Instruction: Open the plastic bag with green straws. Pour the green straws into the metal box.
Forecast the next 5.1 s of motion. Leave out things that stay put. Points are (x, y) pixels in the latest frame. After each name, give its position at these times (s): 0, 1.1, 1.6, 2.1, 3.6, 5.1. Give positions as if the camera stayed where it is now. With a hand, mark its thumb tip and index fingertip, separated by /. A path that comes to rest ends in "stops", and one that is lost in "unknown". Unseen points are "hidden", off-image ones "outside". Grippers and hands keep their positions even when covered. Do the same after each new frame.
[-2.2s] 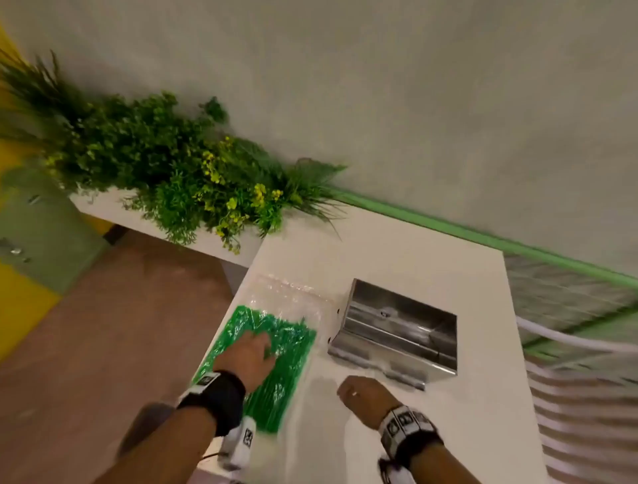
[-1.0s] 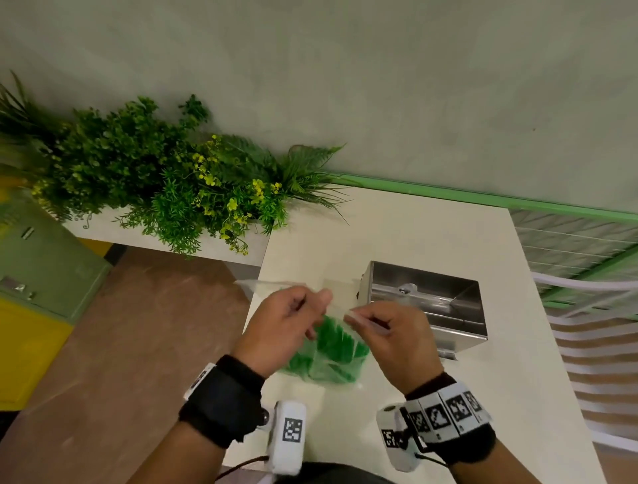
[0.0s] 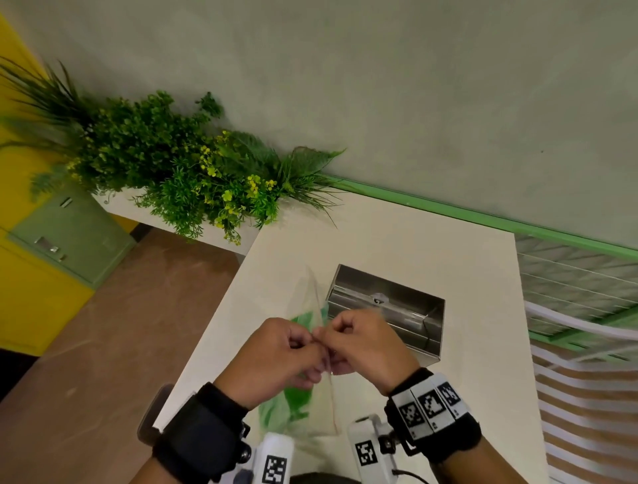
clear plastic zip bag: (303, 374) (276, 369) (272, 358) (285, 324) (292, 335) (309, 337)
bunch of green straws: (296, 391) (268, 383) (256, 375) (288, 324) (292, 340) (303, 341)
left hand: (322, 354)/(322, 367) (293, 348)/(293, 354) (291, 335)/(282, 342) (208, 292)/(196, 308) (292, 388)/(292, 353) (285, 375)/(287, 338)
right hand: (315, 329)/(327, 345) (288, 323)/(300, 341) (306, 327)/(302, 335) (386, 311)/(401, 324) (335, 300)/(309, 304) (308, 364)/(304, 348)

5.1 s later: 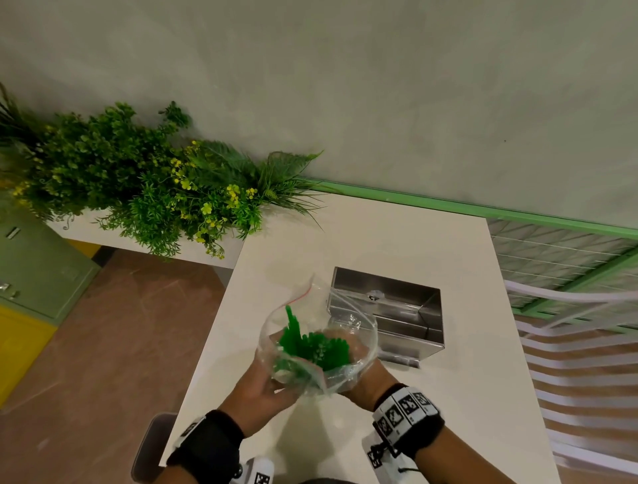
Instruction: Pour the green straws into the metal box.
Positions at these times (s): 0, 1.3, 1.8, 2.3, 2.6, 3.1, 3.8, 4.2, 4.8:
clear plastic zip bag: (318, 344) (318, 371) (296, 343) hidden hidden hidden hidden hidden hidden
bunch of green straws: (313, 349) (319, 364) (290, 337) hidden hidden hidden hidden (385, 306) (385, 306)
left hand: (300, 387)/(296, 349) (327, 407)/(319, 375) (302, 386)/(303, 362) unknown
right hand: (322, 372)/(315, 356) (317, 398)/(310, 388) (296, 379)/(302, 363) unknown

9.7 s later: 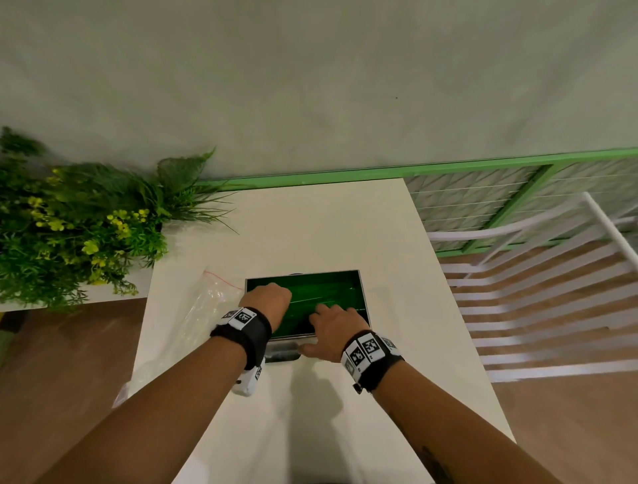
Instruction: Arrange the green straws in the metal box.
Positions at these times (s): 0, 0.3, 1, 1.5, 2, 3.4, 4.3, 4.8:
left hand: (266, 309)/(273, 310) (275, 318)/(282, 319) (279, 322)/(284, 325) (288, 329)/(283, 334) (283, 313)/(283, 302) (288, 312)/(291, 303) (298, 308)/(300, 311) (294, 311)/(276, 294)
right hand: (298, 347)/(316, 322) (302, 349)/(314, 315) (292, 344)/(322, 324) (297, 350)/(324, 327) (301, 343)/(322, 308) (308, 344)/(325, 319) (312, 347)/(325, 323) (313, 346)/(327, 321)

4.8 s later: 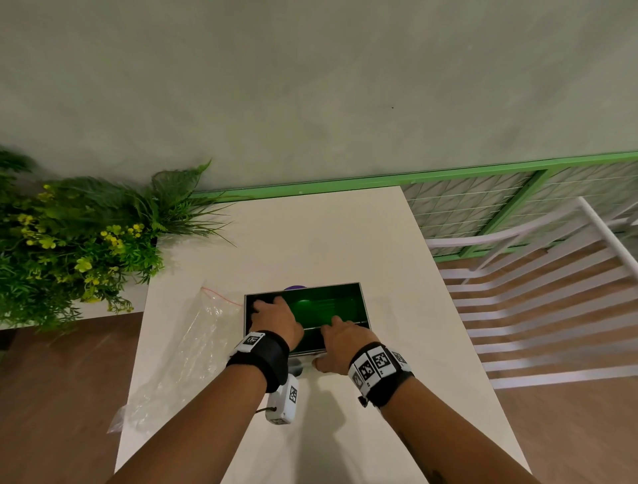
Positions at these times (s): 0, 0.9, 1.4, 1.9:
left hand: (294, 327)/(276, 309) (283, 332)/(283, 316) (288, 330)/(299, 323) (295, 335)/(303, 338)
right hand: (316, 363)/(329, 335) (317, 363)/(326, 336) (319, 357)/(330, 335) (318, 361)/(334, 350)

